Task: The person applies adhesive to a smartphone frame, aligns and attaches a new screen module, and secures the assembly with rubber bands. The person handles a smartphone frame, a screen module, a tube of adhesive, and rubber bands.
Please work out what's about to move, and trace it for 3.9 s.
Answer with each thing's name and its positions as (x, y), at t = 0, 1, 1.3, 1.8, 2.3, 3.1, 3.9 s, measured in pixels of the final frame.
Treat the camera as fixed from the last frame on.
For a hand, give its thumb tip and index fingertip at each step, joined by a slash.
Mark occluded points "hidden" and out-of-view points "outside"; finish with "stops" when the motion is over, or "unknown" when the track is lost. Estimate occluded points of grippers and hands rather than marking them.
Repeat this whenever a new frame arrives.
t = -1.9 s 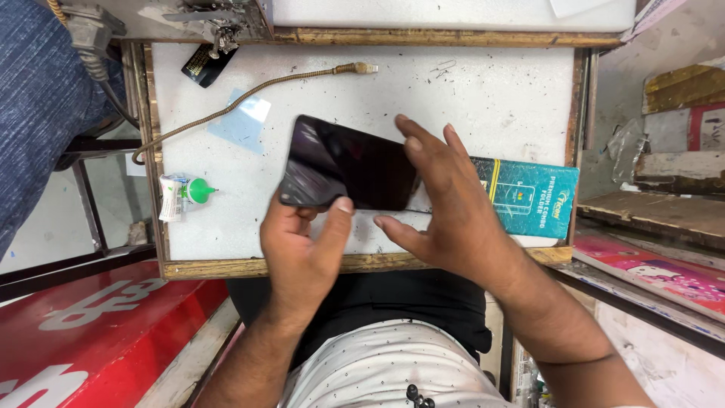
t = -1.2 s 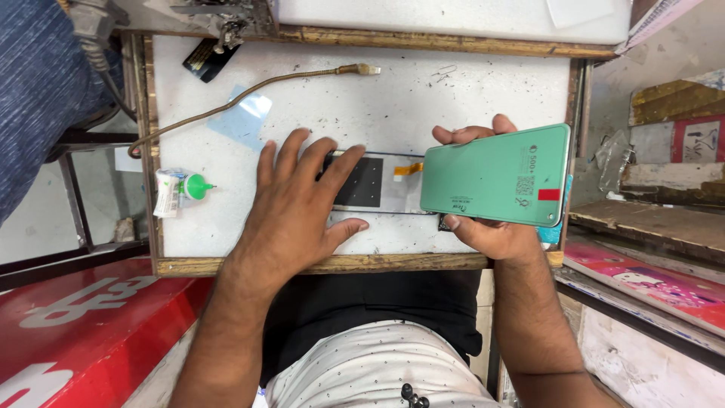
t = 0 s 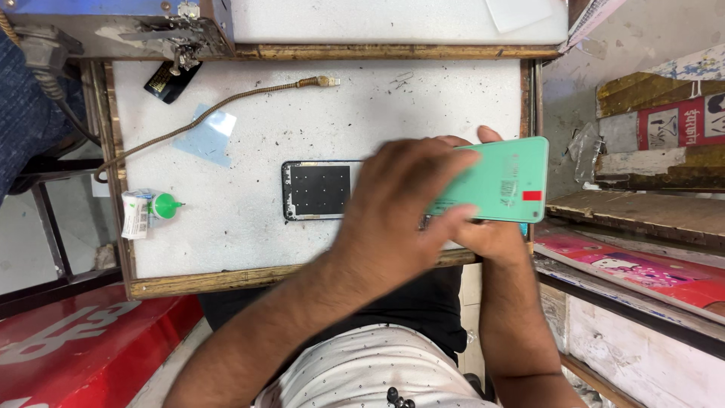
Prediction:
screen module with green backing: (489, 180) (477, 188) (486, 186) (476, 185) (481, 186) (477, 190) (488, 192)
small red pull tab: (532, 196) (518, 201) (518, 201) (512, 201) (512, 210) hidden hidden
left hand: (470, 208)/(465, 158) (438, 235)/(468, 176) (441, 226)/(483, 166) (427, 227)/(446, 155) (447, 228)/(476, 165) (445, 229)/(474, 162) (451, 235)/(476, 174)
right hand: (443, 226)/(479, 135) (521, 226)/(537, 194) (516, 221)/(534, 190) (511, 219)/(519, 200) (509, 220)/(515, 207) (504, 228)/(515, 213) (592, 221)/(594, 208)

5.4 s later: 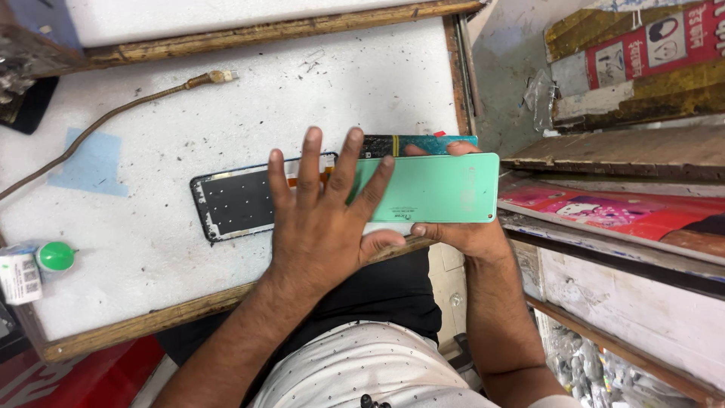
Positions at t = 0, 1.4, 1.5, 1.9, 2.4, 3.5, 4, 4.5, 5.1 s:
screen module with green backing: (421, 188) (425, 187) (425, 185) (423, 182) (422, 178) (420, 174) (420, 179) (429, 181) (419, 171)
left hand: (413, 257)/(408, 172) (405, 255)/(394, 199) (391, 240)/(387, 198) (374, 220)/(380, 197) (377, 215)/(379, 187) (354, 227)/(336, 187) (346, 232)/(326, 201) (317, 202)/(313, 180) (331, 180)/(325, 165)
right hand: (416, 230)/(448, 146) (426, 233)/(451, 147) (427, 235)/(452, 147) (442, 218)/(449, 143) (446, 211)/(442, 137) (467, 184)/(447, 141) (456, 207)/(454, 131) (452, 223)/(464, 129) (441, 219)/(439, 114)

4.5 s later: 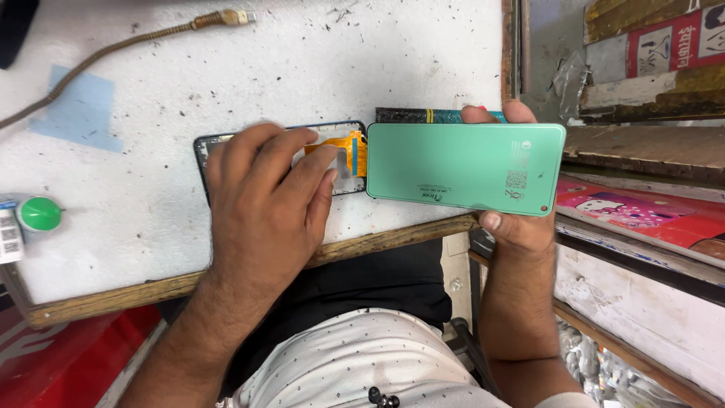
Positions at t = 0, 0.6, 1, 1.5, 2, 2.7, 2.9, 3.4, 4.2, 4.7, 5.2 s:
screen module with green backing: (462, 165) (454, 153) (458, 155) (458, 159) (455, 161) (453, 161) (455, 159) (454, 161) (453, 162) (459, 162) (451, 167)
left hand: (333, 178)/(331, 153) (350, 155)/(344, 137) (349, 163)/(349, 151) (359, 151)/(349, 130) (361, 157)/(354, 141) (358, 152)/(348, 132) (361, 154)/(352, 135) (360, 148)/(351, 135) (352, 155)/(349, 131) (355, 168)/(353, 164) (145, 354)/(130, 335)
right hand: (482, 215)/(509, 109) (473, 210)/(485, 87) (474, 221)/(493, 96) (471, 227)/(489, 97) (468, 227)/(486, 99) (465, 227)/(486, 101) (466, 228)/(487, 99) (466, 227)/(487, 103) (468, 226)/(487, 100) (471, 227)/(493, 103) (455, 235)/(478, 97)

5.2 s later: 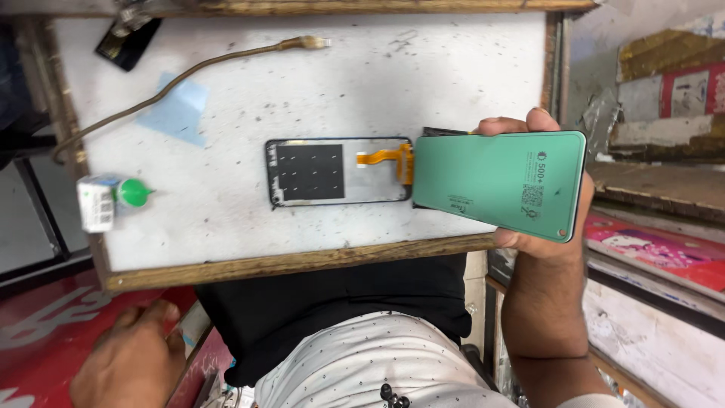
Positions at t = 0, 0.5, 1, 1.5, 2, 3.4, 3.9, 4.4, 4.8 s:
screen module with green backing: (496, 181) (351, 196) (280, 205) (320, 171) (346, 181) (348, 182) (345, 182) stops
teal and black screen box: (444, 133) (444, 133) (444, 133) (444, 133) (490, 175) (514, 156) (489, 165) stops
left hand: (183, 331)/(172, 311) (155, 313)/(140, 303) (209, 294)/(172, 264) (285, 249)/(282, 189) (310, 227)/(317, 171) (315, 229)/(324, 166) (313, 224)/(327, 152) (312, 221)/(325, 149) (249, 192)/(230, 157)
right hand: (493, 243)/(527, 123) (340, 255)/(344, 139) (277, 255)/(253, 161) (291, 266)/(245, 184) (450, 191)/(455, 152) (412, 226)/(408, 191) (417, 208)/(408, 186) (419, 203)/(408, 189) (416, 200)/(403, 186)

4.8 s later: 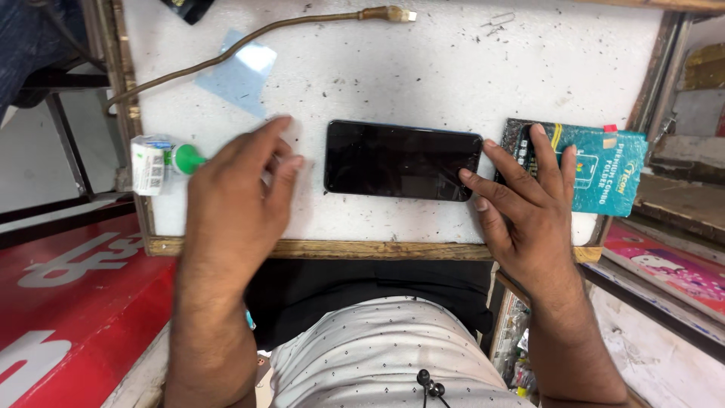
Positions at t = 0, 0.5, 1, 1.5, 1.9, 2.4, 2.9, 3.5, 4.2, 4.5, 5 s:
screen module with green backing: (402, 161) (404, 161) (421, 185) (417, 255) (415, 251) (439, 216) (440, 251) (405, 210) (449, 198) (445, 191) (419, 208)
blue smartphone frame: (402, 160) (404, 160) (421, 184) (420, 248) (418, 242) (442, 201) (441, 245) (405, 207) (449, 195) (444, 190) (420, 205)
adhesive tube with green nozzle: (162, 163) (162, 163) (162, 163) (162, 163) (162, 163) (162, 163) (162, 163) (162, 163) (274, 141) outside outside
left hand: (310, 165)/(294, 126) (344, 173)/(329, 164) (389, 211)/(376, 176) (445, 287)/(419, 248) (443, 275)/(420, 234) (370, 228)/(353, 204) (416, 265)/(411, 232) (387, 205)/(376, 186) (295, 159)/(273, 116) outside (443, 188)/(436, 160)
right hand: (476, 196)/(464, 178) (469, 198)/(461, 181) (459, 194)/(477, 147) (417, 254)/(413, 238) (408, 267)/(401, 245) (503, 223)/(501, 215) (456, 259)/(457, 233) (429, 197)/(429, 160) (490, 188)/(496, 161) (489, 177)/(493, 154) (456, 174)/(450, 148)

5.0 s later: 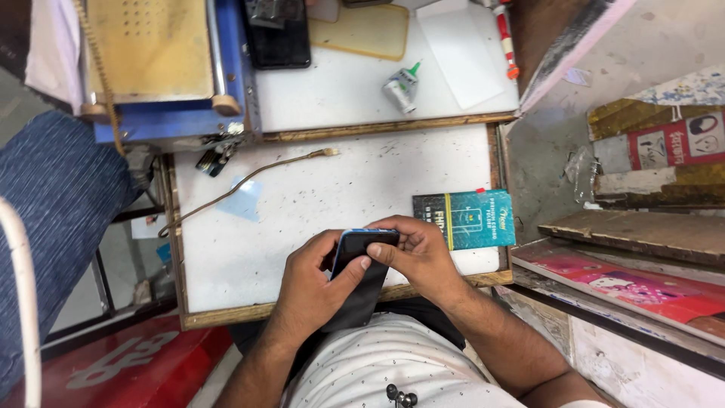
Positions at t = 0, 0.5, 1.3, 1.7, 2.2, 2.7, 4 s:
screen module with green backing: (358, 278) (347, 278) (350, 251) (327, 272) (319, 272) (285, 257) (285, 261)
blue smartphone frame: (358, 275) (346, 276) (348, 249) (327, 270) (319, 271) (285, 257) (285, 261)
black smartphone: (278, 33) (278, 33) (278, 33) (278, 33) (278, 33) (278, 33) (385, 9)
left hand: (365, 261)/(358, 244) (347, 277)/(335, 249) (324, 282)/(317, 253) (328, 272)/(320, 245) (317, 264)/(312, 254) (280, 241)/(274, 230) (279, 245)/(275, 234)
right hand: (375, 249)/(369, 232) (363, 265)/(355, 240) (380, 227)/(377, 207) (342, 251)/(337, 227) (348, 239)/(341, 213) (433, 163)/(431, 155) (390, 11)/outside

